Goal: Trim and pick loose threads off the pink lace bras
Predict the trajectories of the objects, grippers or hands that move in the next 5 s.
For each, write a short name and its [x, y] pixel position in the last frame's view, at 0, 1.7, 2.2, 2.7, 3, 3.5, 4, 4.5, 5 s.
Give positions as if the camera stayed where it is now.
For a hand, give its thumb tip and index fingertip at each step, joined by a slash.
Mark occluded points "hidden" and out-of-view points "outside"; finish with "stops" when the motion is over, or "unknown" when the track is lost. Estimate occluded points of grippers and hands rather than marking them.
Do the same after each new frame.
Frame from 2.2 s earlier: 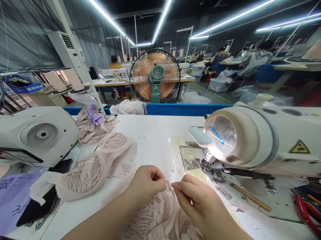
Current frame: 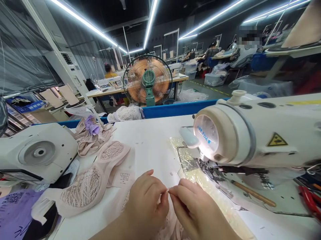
pink lace bra: [170, 225] outside outside outside [171, 232] [172, 231] [173, 229] [176, 237] [177, 236]
left hand: [160, 189]/[166, 195] [160, 198]/[167, 205] [162, 201]/[169, 210] [172, 198]/[168, 207] [170, 198]/[167, 205] [170, 200]/[169, 205] [171, 200]/[169, 204] [175, 212]/[173, 212] [176, 213]/[173, 214]
right hand: [175, 194]/[170, 203] [202, 194]/[194, 195] unknown

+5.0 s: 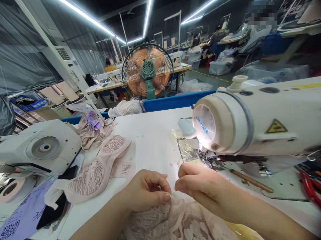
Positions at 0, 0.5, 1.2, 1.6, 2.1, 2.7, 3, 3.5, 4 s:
pink lace bra: [173, 219] [173, 218] [158, 224] [152, 226] [152, 225] [153, 223] [154, 223] [154, 223] [155, 221]
left hand: [172, 199]/[170, 200] [172, 199]/[171, 198] [167, 202]/[168, 199] [168, 203]/[167, 201] [166, 201]/[166, 199] [166, 198]/[166, 197] [166, 199]/[167, 198] [166, 197]/[167, 198] [165, 191]/[166, 192]
right hand: [186, 184]/[179, 195] [185, 187]/[177, 198] [178, 192]/[173, 202] [177, 196]/[172, 206] [181, 196]/[167, 203] [179, 192]/[170, 201] [180, 191]/[170, 198] [180, 191]/[170, 198] [174, 184]/[169, 192]

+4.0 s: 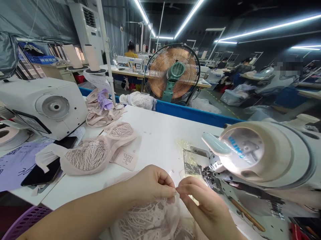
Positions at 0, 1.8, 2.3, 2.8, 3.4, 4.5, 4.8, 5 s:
pink lace bra: [158, 219] [160, 213] [163, 213] [163, 212] [162, 211] [159, 206] stops
left hand: [175, 194]/[175, 195] [162, 165]/[162, 168] [170, 173]/[167, 176] [172, 177]/[169, 180] [173, 176]/[168, 180] [174, 174]/[171, 177] stops

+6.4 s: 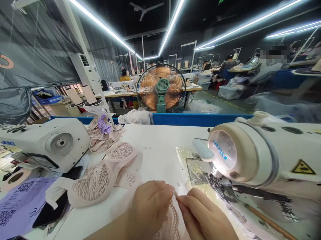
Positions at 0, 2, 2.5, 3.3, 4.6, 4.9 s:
pink lace bra: [171, 225] [174, 225] [174, 227] [179, 237] outside outside
left hand: [169, 196]/[176, 197] [170, 196]/[176, 196] [169, 196]/[178, 200] [174, 205]/[185, 210] [181, 223]/[192, 225] [183, 226]/[193, 228]

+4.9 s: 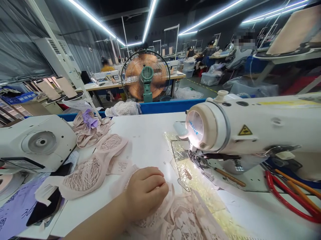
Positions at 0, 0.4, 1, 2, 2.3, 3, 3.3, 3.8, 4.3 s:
pink lace bra: [170, 217] [173, 217] [175, 214] [175, 214] [175, 214] [175, 215] [172, 212] [168, 211] [165, 210]
left hand: [164, 192]/[172, 191] [169, 192]/[175, 192] [174, 196]/[176, 192] [174, 195]/[177, 192] [172, 195]/[179, 191] [175, 192]/[179, 197] [175, 194]/[175, 195] [172, 189]/[172, 189] [169, 184]/[170, 186]

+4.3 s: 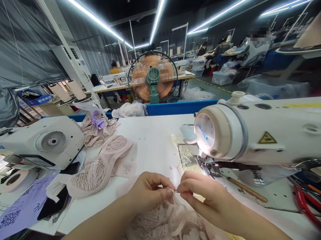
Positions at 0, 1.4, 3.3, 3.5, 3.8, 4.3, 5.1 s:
pink lace bra: [170, 221] [164, 215] [158, 215] [161, 215] [158, 211] [156, 207] [158, 205]
left hand: [175, 193]/[175, 194] [173, 189]/[175, 193] [155, 176]/[157, 181] [162, 177]/[162, 182] [164, 177]/[161, 178] [163, 176]/[162, 178] [164, 175]/[164, 177]
right hand: [186, 190]/[181, 198] [184, 190]/[175, 196] unknown

